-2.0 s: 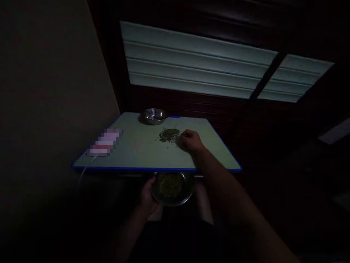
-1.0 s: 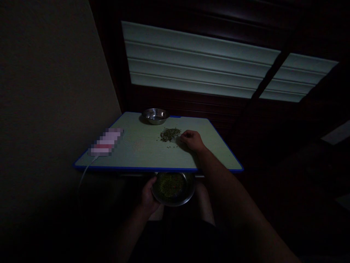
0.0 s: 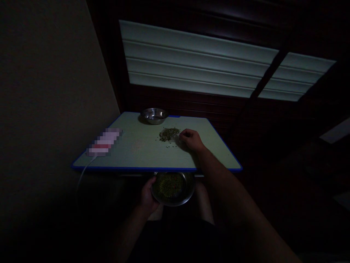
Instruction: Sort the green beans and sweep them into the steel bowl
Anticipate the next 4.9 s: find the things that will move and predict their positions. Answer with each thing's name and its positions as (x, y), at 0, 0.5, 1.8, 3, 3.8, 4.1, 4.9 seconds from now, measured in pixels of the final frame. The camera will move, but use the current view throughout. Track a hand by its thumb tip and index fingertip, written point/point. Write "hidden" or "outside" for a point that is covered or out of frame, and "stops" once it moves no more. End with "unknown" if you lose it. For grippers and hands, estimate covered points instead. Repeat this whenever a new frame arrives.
clear plastic scraper: (176, 137) (177, 138) (174, 140) (169, 156) (169, 161) (171, 135) (180, 133)
right hand: (180, 136)/(180, 137) (180, 137)/(181, 138) (178, 138)/(179, 140) (171, 157)/(168, 152) (173, 163)/(172, 159) (176, 137)/(178, 137) (185, 135)/(182, 133)

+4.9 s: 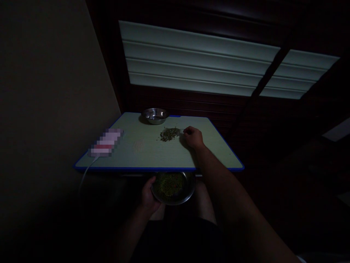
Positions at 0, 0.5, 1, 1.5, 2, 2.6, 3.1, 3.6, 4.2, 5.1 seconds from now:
clear plastic scraper: (180, 133) (176, 136) (181, 137) (182, 139) (184, 138) (181, 137) (182, 139) (180, 138) (179, 140) (180, 137)

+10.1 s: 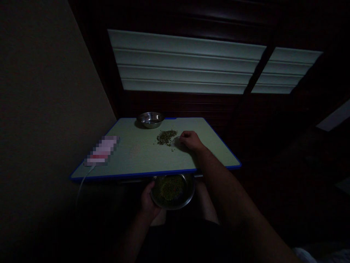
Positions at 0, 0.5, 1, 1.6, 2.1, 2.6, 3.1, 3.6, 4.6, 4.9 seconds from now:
clear plastic scraper: (176, 141) (175, 140) (177, 140) (175, 142) (176, 139) (176, 140) (175, 142) (173, 146) (169, 161) (169, 165)
right hand: (181, 140)/(180, 141) (180, 140)/(180, 141) (181, 139)/(181, 140) (178, 142)/(180, 143) (181, 138)/(181, 140) (180, 140)/(180, 141) (178, 141)/(179, 142) (176, 144)/(178, 145) (174, 162)/(176, 162) (175, 165)/(176, 164)

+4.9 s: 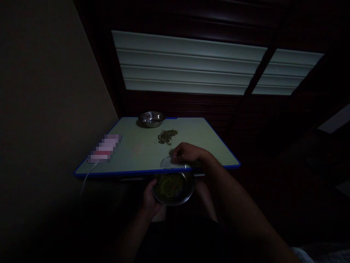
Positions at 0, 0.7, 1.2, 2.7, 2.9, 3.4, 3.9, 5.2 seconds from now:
clear plastic scraper: (170, 163) (170, 136) (177, 137) (179, 141) (178, 141) stops
right hand: (175, 163)/(177, 163) (174, 140)/(177, 139) (182, 138)/(181, 137) (183, 140)/(183, 141) (182, 141)/(183, 142) stops

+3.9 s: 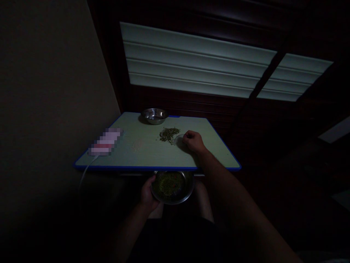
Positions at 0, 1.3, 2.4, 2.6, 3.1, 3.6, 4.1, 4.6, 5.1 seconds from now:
clear plastic scraper: (179, 140) (178, 141) (174, 142) (175, 141) (172, 144) (170, 155) (170, 160) (176, 133) (178, 135)
right hand: (184, 139)/(184, 140) (181, 140)/(182, 141) (178, 142)/(180, 143) (179, 140)/(180, 141) (177, 145)/(177, 142) (175, 158)/(175, 154) (176, 163)/(176, 159) (179, 136)/(181, 133) (183, 137)/(182, 137)

